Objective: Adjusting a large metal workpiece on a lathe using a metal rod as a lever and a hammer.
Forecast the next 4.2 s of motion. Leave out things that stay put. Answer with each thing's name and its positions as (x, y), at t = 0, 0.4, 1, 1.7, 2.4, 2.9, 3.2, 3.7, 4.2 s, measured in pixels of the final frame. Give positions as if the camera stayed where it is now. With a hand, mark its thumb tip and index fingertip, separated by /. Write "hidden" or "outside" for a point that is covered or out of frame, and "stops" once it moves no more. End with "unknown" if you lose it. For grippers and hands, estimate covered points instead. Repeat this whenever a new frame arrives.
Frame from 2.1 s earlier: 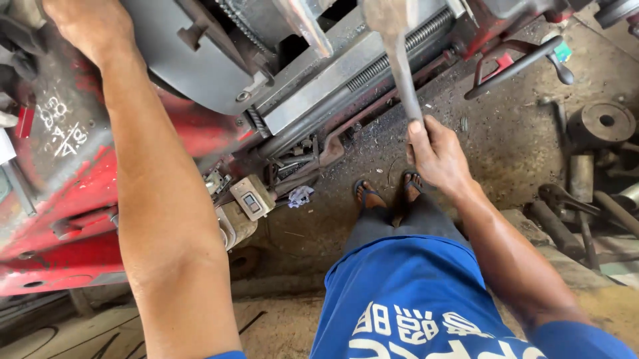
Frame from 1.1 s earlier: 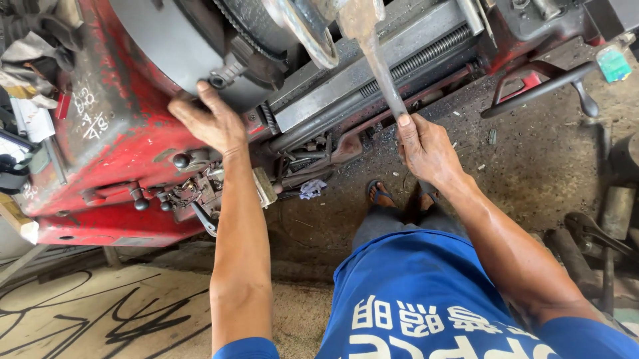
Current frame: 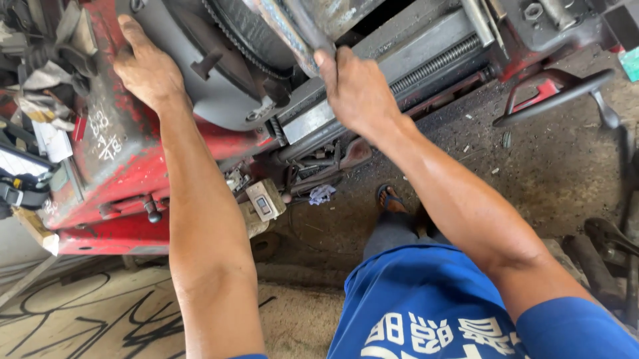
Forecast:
metal-handled hammer: (310, 28) (321, 21) (322, 38) (330, 42) (323, 39) (325, 36) (337, 33) (336, 36) (339, 45)
round flanged metal workpiece: (277, 30) (277, 32) (282, 42) (287, 39) (279, 33) (281, 35) (285, 37) (287, 40) (290, 40)
left hand: (120, 20)/(157, 45) (128, 34)/(164, 50) (148, 61)/(176, 69) (175, 84)/(195, 92) (182, 94)/(198, 96) (185, 94)/(201, 98) (186, 96)/(202, 100) (200, 100)/(190, 104) (231, 117)/(224, 113)
right hand: (319, 56)/(333, 77) (324, 51)/(334, 74) (327, 62)/(339, 85) (339, 67)/(348, 89) (330, 63)/(341, 83) (331, 57)/(340, 82) (339, 53)/(353, 82) (340, 49)/(353, 79) (345, 70)/(363, 87)

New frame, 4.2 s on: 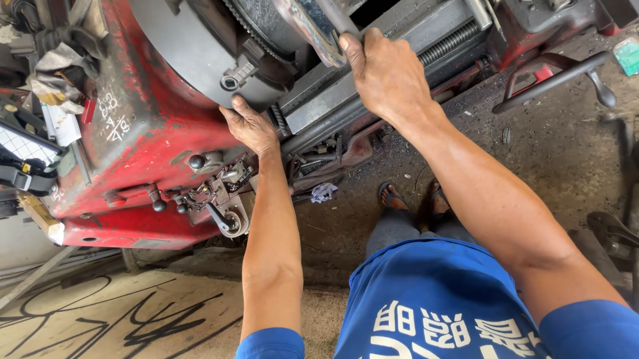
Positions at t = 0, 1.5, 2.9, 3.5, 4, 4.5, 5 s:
metal-handled hammer: (337, 18) (346, 32) (331, 20) (352, 36) (365, 48) (370, 54) (367, 55)
large gray lathe chuck: (210, 50) (226, 63) (211, 50) (202, 48) (206, 50) (203, 54) (201, 53)
left hand: (232, 99)/(225, 98) (137, 21)/(173, 42) (178, 69)/(197, 65) (194, 87)/(197, 78) (219, 104)/(230, 98) (236, 111)/(244, 103) (152, 58)/(146, 60)
right hand: (343, 41)/(360, 62) (346, 46)/(359, 72) (334, 48)/(346, 67) (366, 68)/(382, 98) (379, 79)/(394, 109) (383, 86)/(400, 115) (381, 88)/(403, 108)

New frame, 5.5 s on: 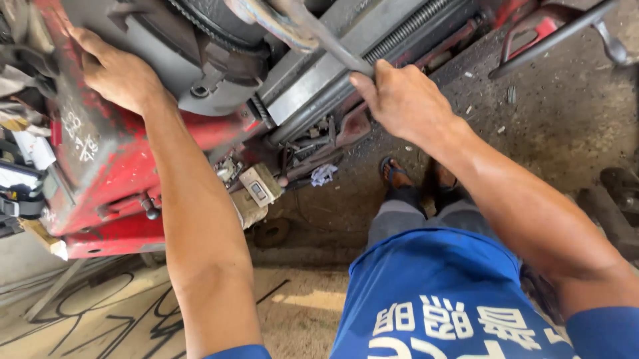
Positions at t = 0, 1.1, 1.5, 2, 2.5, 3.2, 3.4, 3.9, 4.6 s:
metal-handled hammer: (332, 46) (329, 22) (335, 37) (345, 38) (343, 40) (332, 18) (321, 18) (340, 32) (341, 40)
large gray lathe chuck: (172, 56) (164, 47) stops
left hand: (76, 32)/(94, 32) (96, 49)/(110, 49) (131, 78)/(121, 70) (154, 92)/(143, 86) (167, 98)/(155, 92) (165, 98)/(157, 91) (164, 99)/(158, 90) (165, 100)/(156, 93) (166, 102)/(156, 96)
right hand: (359, 78)/(386, 90) (335, 46)/(371, 61) (347, 64)/(378, 79) (351, 63)/(380, 79) (352, 67)/(379, 85) (331, 44)/(367, 54) (322, 44)/(352, 57) (357, 63)/(391, 78) (359, 69)/(390, 81)

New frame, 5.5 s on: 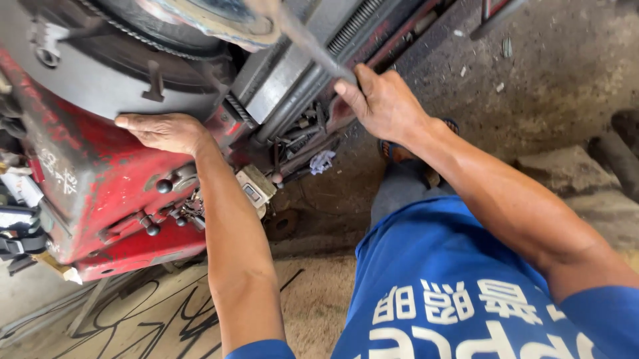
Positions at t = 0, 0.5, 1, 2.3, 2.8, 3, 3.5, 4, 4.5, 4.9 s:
metal-handled hammer: (313, 48) (268, 22) (282, 34) (298, 37) (286, 51) (290, 36) (294, 44) (270, 23) (287, 14) (297, 31)
large gray lathe chuck: (120, 63) (126, 68) (123, 66) (127, 63) (123, 66) (123, 69) (133, 68) (120, 70) stops
round flanged metal workpiece: (198, 22) (207, 22) (208, 21) (215, 18) (207, 20) (206, 22) (211, 23) (202, 22) stops
left hand: (130, 121)/(117, 117) (150, 123)/(144, 115) (181, 122)/(176, 122) (25, 68)/(18, 67) (27, 75)/(48, 68) (32, 79)/(52, 69) (51, 80)/(35, 77) (36, 84)/(68, 73) (38, 86)/(75, 79) (60, 93)/(78, 81)
right hand: (340, 87)/(363, 93) (292, 55)/(319, 60) (303, 69)/(341, 76) (312, 80)/(337, 83) (303, 79)/(333, 86) (315, 74)/(340, 83) (313, 77)/(344, 80) (290, 54)/(326, 64) (308, 46)/(345, 62) (331, 67)/(359, 77)

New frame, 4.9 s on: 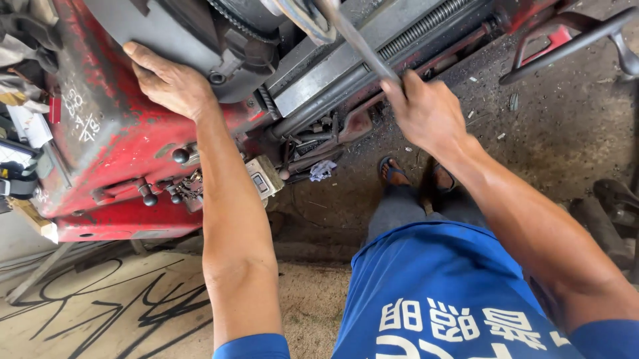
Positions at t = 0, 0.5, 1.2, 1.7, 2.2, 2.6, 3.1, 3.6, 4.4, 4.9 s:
metal-handled hammer: (362, 48) (491, 174) (531, 217) (335, 6) (335, 23) (339, 23) (326, 12) (336, 18) (341, 30) (353, 34)
large gray lathe chuck: (185, 45) (178, 50) (177, 55) (177, 38) (180, 39) (173, 35) (176, 26) (179, 33) stops
round flanged metal workpiece: (275, 17) (278, 21) (268, 18) (264, 0) (269, 8) (261, 1) outside (265, 6) (262, 0) (261, 1)
left hand: (128, 51)/(139, 44) (167, 86)/(171, 73) (142, 81)/(140, 90) (128, 48)/(168, 51) (184, 86)/(190, 75) (189, 86)/(208, 83) (190, 88)/(209, 82) (191, 88)/(211, 87) (189, 90)/(204, 79) (192, 92)/(200, 79)
right hand: (386, 87)/(407, 102) (494, 185)/(506, 202) (525, 221)/(531, 252) (358, 54)/(372, 73) (353, 63)/(371, 75) (361, 63)/(388, 81) (346, 52)/(365, 71) (351, 58)/(372, 70) (360, 61)/(378, 82) (365, 73)/(375, 98)

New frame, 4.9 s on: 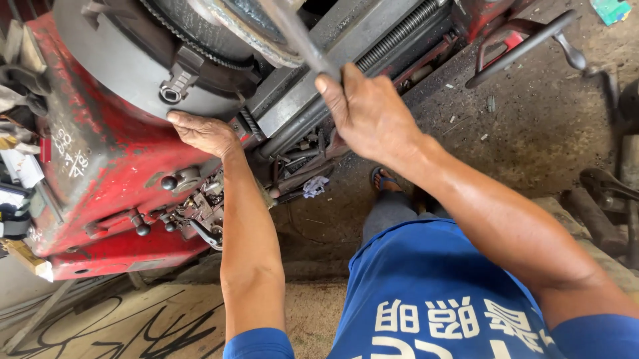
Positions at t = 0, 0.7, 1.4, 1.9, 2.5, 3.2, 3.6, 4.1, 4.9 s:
metal-handled hammer: (306, 46) (291, 59) (305, 52) (313, 42) (314, 41) (303, 41) (302, 27) (282, 7) hidden
large gray lathe chuck: (155, 62) (153, 63) (157, 71) (161, 74) (157, 70) (157, 60) stops
round flanged metal workpiece: (230, 27) (218, 27) (235, 37) (244, 39) (242, 35) (231, 29) (234, 29) (230, 28) (211, 24)
left hand: (170, 117)/(178, 104) (168, 125)/(175, 115) (171, 118)/(192, 109) (171, 116)/(195, 112) (169, 115)/(189, 106) (170, 118)/(167, 107) (171, 118)/(174, 105) (170, 118)/(186, 105) (172, 118)/(199, 116)
right hand: (320, 80)/(337, 103) (313, 83)/(327, 120) (323, 80)/(348, 97) (323, 70)/(352, 88) (326, 73)/(358, 87) (317, 71)/(350, 84) (308, 62)/(340, 73) (275, 25)/(304, 51) (248, 15)/outside

